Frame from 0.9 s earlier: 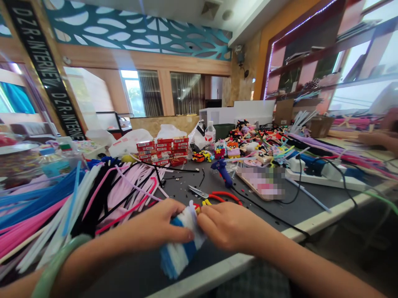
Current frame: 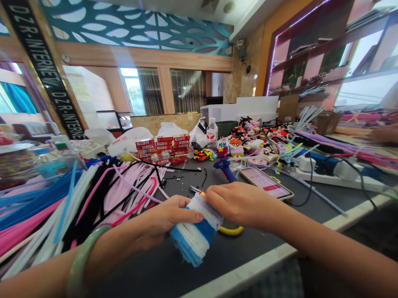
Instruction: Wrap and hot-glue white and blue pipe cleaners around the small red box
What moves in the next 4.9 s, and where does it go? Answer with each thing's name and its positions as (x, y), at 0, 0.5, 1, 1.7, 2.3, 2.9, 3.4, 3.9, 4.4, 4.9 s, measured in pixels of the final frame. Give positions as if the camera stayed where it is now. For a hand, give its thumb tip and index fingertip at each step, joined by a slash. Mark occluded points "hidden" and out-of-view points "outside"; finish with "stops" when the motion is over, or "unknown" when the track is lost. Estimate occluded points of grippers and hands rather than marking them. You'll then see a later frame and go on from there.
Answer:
small red box wrapped in white and blue pipe cleaners: (196, 229) (211, 254) (205, 240) (208, 236) (209, 233) (206, 240) (208, 243) (208, 239) (206, 235) (205, 233)
left hand: (208, 221)/(207, 219) (217, 260)/(228, 246) (216, 245)/(219, 233) (223, 235)/(222, 224) (224, 233)/(222, 225) (218, 242)/(220, 231) (219, 243)/(221, 233) (218, 240)/(220, 228) (218, 235)/(216, 223) (218, 231)/(213, 222)
right hand: (211, 206)/(212, 207) (218, 197)/(214, 199) (219, 214)/(217, 217) (227, 205)/(228, 212) (226, 207)/(229, 213) (219, 214)/(224, 220) (225, 204)/(229, 212) (227, 202)/(226, 204) (218, 212)/(214, 213) (219, 206)/(216, 210)

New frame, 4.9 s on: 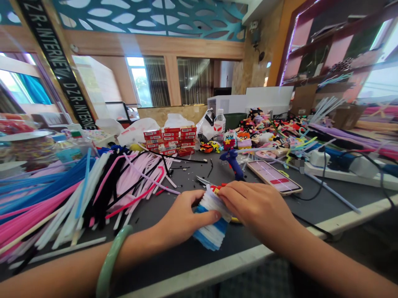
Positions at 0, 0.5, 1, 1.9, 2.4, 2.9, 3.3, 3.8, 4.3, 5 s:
small red box wrapped in white and blue pipe cleaners: (211, 219) (216, 219) (217, 215) (209, 216) (200, 192) (204, 195) (207, 203) (207, 198) (203, 205) (202, 206)
left hand: (223, 217)/(219, 209) (231, 211)/(225, 207) (231, 211)/(225, 205) (222, 219)/(220, 208) (205, 202)/(208, 187) (196, 200)/(209, 185) (202, 208)/(212, 188) (210, 208)/(205, 181) (212, 203)/(194, 172) (211, 203)/(196, 179)
right hand: (225, 193)/(222, 198) (229, 192)/(228, 198) (233, 191)/(230, 196) (228, 196)/(224, 203) (232, 202)/(237, 213) (229, 192)/(232, 201) (215, 200)/(215, 201) (219, 206)/(215, 189) (215, 209)/(211, 190) (212, 208)/(207, 192)

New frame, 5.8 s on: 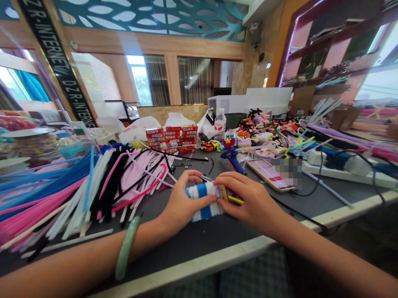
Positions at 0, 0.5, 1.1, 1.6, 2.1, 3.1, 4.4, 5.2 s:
small red box wrapped in white and blue pipe cleaners: (206, 201) (207, 200) (209, 198) (199, 188) (207, 192) (201, 185) (200, 181) (203, 184)
dark blue hot glue gun: (232, 158) (232, 158) (232, 158) (232, 158) (235, 154) (251, 166) (250, 182) (242, 188)
left hand: (215, 197)/(201, 177) (217, 197)/(204, 179) (217, 192)/(204, 181) (204, 185)/(193, 178) (209, 189)/(203, 183) (201, 177)/(201, 174) (199, 196)/(197, 172) (197, 200)/(203, 175)
right hand: (221, 198)/(212, 188) (224, 193)/(218, 191) (236, 184)/(231, 185) (236, 167)/(242, 165) (237, 166)/(237, 168) (247, 183)/(244, 178) (246, 196)/(251, 200) (243, 201)/(239, 197)

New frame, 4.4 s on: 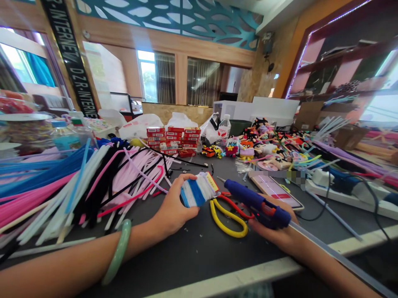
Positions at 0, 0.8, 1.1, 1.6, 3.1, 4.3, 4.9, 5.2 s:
small red box wrapped in white and blue pipe cleaners: (198, 191) (201, 195) (201, 196) (202, 196) (201, 195) (200, 194) (203, 198) (204, 199)
dark blue hot glue gun: (256, 204) (246, 211) (247, 212) (248, 213) (247, 216) hidden (232, 166) (227, 163)
left hand: (196, 209)/(196, 182) (193, 213)/(202, 186) (193, 214)/(203, 186) (192, 213)/(204, 187) (192, 212)/(204, 186) (192, 211)/(201, 184) (194, 217)/(203, 188) (194, 217)/(204, 189)
right hand: (248, 216)/(253, 221) (244, 221)/(240, 216) (244, 221)/(241, 219) (244, 221)/(240, 217) (245, 225)/(243, 223) unknown

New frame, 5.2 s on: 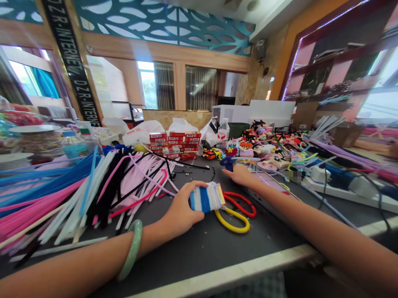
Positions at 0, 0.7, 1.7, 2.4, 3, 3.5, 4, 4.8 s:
small red box wrapped in white and blue pipe cleaners: (206, 198) (209, 201) (210, 202) (209, 201) (209, 199) (212, 203) (212, 216) (214, 218)
left hand: (198, 215)/(206, 189) (200, 217)/(210, 190) (202, 219)/(211, 191) (202, 218)/(211, 190) (204, 218)/(205, 202) (213, 226)/(202, 208) (210, 208)/(201, 193) (216, 213)/(216, 200)
right hand: (225, 173)/(228, 170) (234, 194)/(242, 200) (223, 217)/(221, 192) (221, 222)/(220, 197) (224, 224)/(219, 196) (229, 215)/(222, 200) (233, 217)/(219, 205) (232, 230)/(210, 216)

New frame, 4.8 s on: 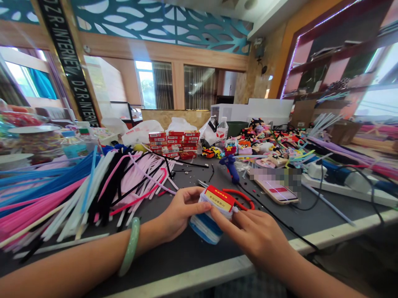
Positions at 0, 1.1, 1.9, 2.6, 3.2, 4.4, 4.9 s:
left hand: (214, 208)/(214, 196) (214, 199)/(215, 193) (215, 203)/(216, 194) (217, 202)/(215, 193) (216, 206)/(213, 193) stops
right hand: (230, 224)/(208, 211) (232, 214)/(218, 205) (236, 203)/(234, 209) (234, 200)/(235, 204) (231, 203)/(230, 201) stops

